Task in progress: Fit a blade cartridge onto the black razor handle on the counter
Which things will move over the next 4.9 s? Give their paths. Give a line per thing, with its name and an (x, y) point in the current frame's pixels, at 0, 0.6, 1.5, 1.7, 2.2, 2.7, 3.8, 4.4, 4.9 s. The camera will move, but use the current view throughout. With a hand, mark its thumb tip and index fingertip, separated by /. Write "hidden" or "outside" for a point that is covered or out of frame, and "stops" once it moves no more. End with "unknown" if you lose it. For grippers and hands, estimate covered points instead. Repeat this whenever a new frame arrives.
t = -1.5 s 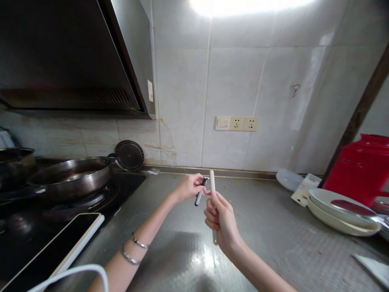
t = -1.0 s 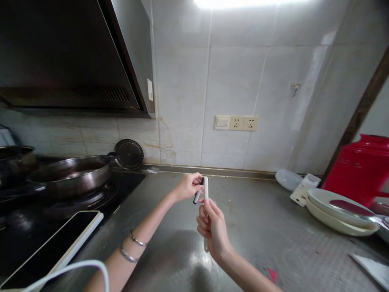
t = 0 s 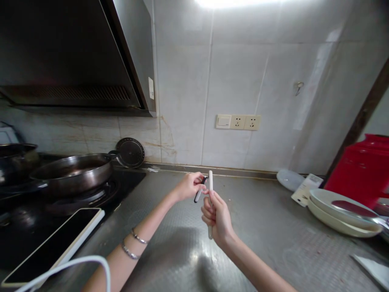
black and grey razor handle: (199, 191) (197, 192) (200, 207) (199, 206) (200, 210) stops
white toothbrush: (211, 204) (224, 188) (220, 192) (222, 189) stops
left hand: (205, 188)/(206, 185) (204, 184)/(202, 183) (206, 198)/(204, 199) (205, 198)/(203, 199) (206, 202)/(204, 202) stops
right hand: (211, 191)/(208, 198) (224, 179)/(220, 176) (213, 190)/(219, 200) (215, 186)/(216, 193) (211, 187)/(214, 195) (214, 188)/(215, 194) (213, 186)/(215, 193) (213, 190)/(215, 195) (213, 188)/(215, 192)

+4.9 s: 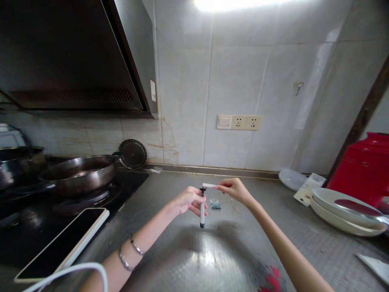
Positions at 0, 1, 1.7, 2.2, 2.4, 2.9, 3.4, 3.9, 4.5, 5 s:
black and grey razor handle: (202, 208) (192, 189) (195, 192) (195, 193) (195, 193) (200, 196) stops
white toothbrush: (222, 188) (226, 195) (207, 221) stops
left hand: (208, 201)/(206, 200) (197, 182)/(195, 181) (200, 185)/(198, 183) (201, 186)/(199, 184) (202, 187)/(199, 185) (207, 192)/(204, 188) stops
right hand: (215, 187)/(217, 191) (221, 186)/(223, 194) (206, 210)/(206, 209) (207, 205)/(210, 207) (220, 200)/(219, 201) (219, 201)/(216, 201) (219, 204)/(215, 205) stops

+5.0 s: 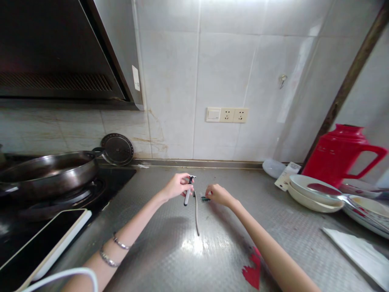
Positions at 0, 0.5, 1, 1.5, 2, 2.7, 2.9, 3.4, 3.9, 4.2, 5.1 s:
black and grey razor handle: (188, 191) (188, 190) (186, 186) (184, 183) (185, 183) (192, 186) (193, 185) (194, 185) (194, 186) (194, 186) (194, 190)
black and green blade cartridge: (205, 196) (204, 179) (201, 177) (200, 176) (199, 175) (200, 169) (199, 168) (197, 168) (196, 169) (196, 169) (197, 172)
left hand: (194, 187)/(193, 183) (193, 185)/(192, 181) (192, 181)/(190, 177) (190, 178)/(188, 174) (191, 177)/(188, 174) (199, 182)/(192, 180) (199, 182)/(193, 181) (200, 183)/(194, 180) (202, 184)/(194, 183) (202, 184)/(194, 183) (202, 186)/(192, 191)
right hand: (209, 196)/(206, 198) (207, 180)/(205, 181) (203, 179)/(203, 179) (205, 180)/(199, 177) (203, 178)/(200, 177) (204, 173)/(200, 168) (204, 171)/(201, 168) (203, 173)/(199, 168) (203, 174)/(199, 169) (203, 174)/(198, 169) (203, 176)/(199, 173)

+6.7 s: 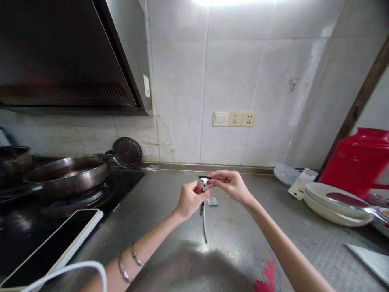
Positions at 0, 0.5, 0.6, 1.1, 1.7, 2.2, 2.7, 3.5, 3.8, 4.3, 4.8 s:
black and grey razor handle: (202, 195) (201, 192) (200, 190) (198, 189) (196, 197) (195, 209) stops
black and green blade cartridge: (205, 177) (204, 173) (203, 171) (190, 171) (193, 180) (192, 196) stops
black and green blade cartridge: hidden hidden hidden hidden hidden (184, 187) (184, 187) (184, 188) (185, 187) (195, 175) (205, 174)
left hand: (211, 190)/(201, 196) (209, 187)/(202, 190) (207, 184)/(204, 187) (199, 177)/(203, 177) unknown
right hand: (211, 181)/(208, 179) (213, 179)/(207, 172) (216, 175)/(211, 168) (206, 189)/(203, 190) (198, 202)/(201, 209) (196, 212)/(198, 210) (196, 208)/(198, 208) (222, 203)/(223, 206) (225, 205)/(225, 208) (223, 188)/(220, 187) (213, 177)/(209, 173)

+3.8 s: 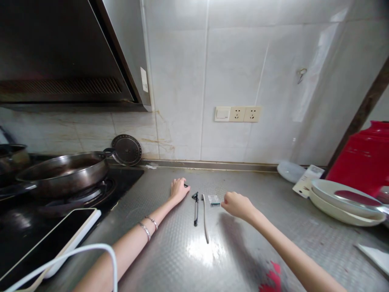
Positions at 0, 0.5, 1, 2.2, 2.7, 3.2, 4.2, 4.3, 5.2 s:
black and green blade cartridge: (185, 185) (196, 173) (206, 171) (211, 184) (211, 185) (209, 174) (215, 178) (215, 183) (215, 198)
left hand: (189, 187)/(187, 182) (196, 171)/(197, 170) (200, 170)/(206, 170) (210, 180)/(212, 183) (210, 178)/(212, 183) (206, 176)/(207, 171) (214, 199)/(212, 186) (215, 205)/(213, 190) (215, 210)/(213, 194)
right hand: (227, 203)/(227, 207) (225, 186)/(221, 185) (214, 175)/(210, 171) (213, 182)/(212, 185) (213, 182)/(212, 184) (214, 175)/(216, 179) (220, 181)/(220, 180) (220, 185)/(220, 184) (219, 199)/(219, 199)

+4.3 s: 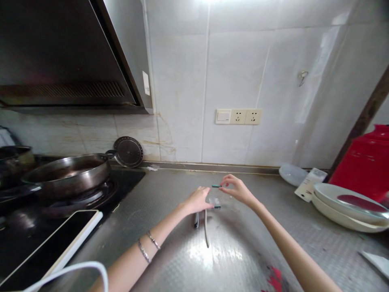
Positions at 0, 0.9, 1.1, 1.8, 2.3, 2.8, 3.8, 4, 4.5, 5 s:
black and grey razor handle: (197, 216) (197, 216) (197, 216) (197, 216) (197, 216) (194, 217) (247, 211) (265, 218) (272, 220) (280, 231)
white toothbrush: (205, 222) (205, 222) (205, 222) (205, 222) (205, 222) (205, 222) (205, 222) (205, 222) (207, 221) (211, 215)
black and green blade cartridge: (195, 198) (195, 198) (195, 198) (195, 198) (195, 198) (194, 201) (238, 198) (253, 202) (261, 206) (265, 210)
black and green blade cartridge: (216, 187) (216, 201) (214, 202) stops
left hand: (216, 208)/(214, 193) (216, 213)/(214, 197) (216, 214)/(214, 198) (216, 213)/(213, 197) (205, 177)/(204, 171) (190, 184)/(191, 183) (197, 200)/(190, 205) (206, 212)/(199, 218) (209, 220)/(205, 222) (210, 216)/(208, 217)
right hand: (220, 188)/(221, 187) (220, 202)/(219, 202) (219, 203)/(218, 202) (219, 205)/(218, 203) (219, 196)/(221, 200) (195, 220)/(198, 219) (246, 210)/(251, 217) (264, 217)/(269, 224) (271, 225)/(276, 232) (271, 220)/(277, 230)

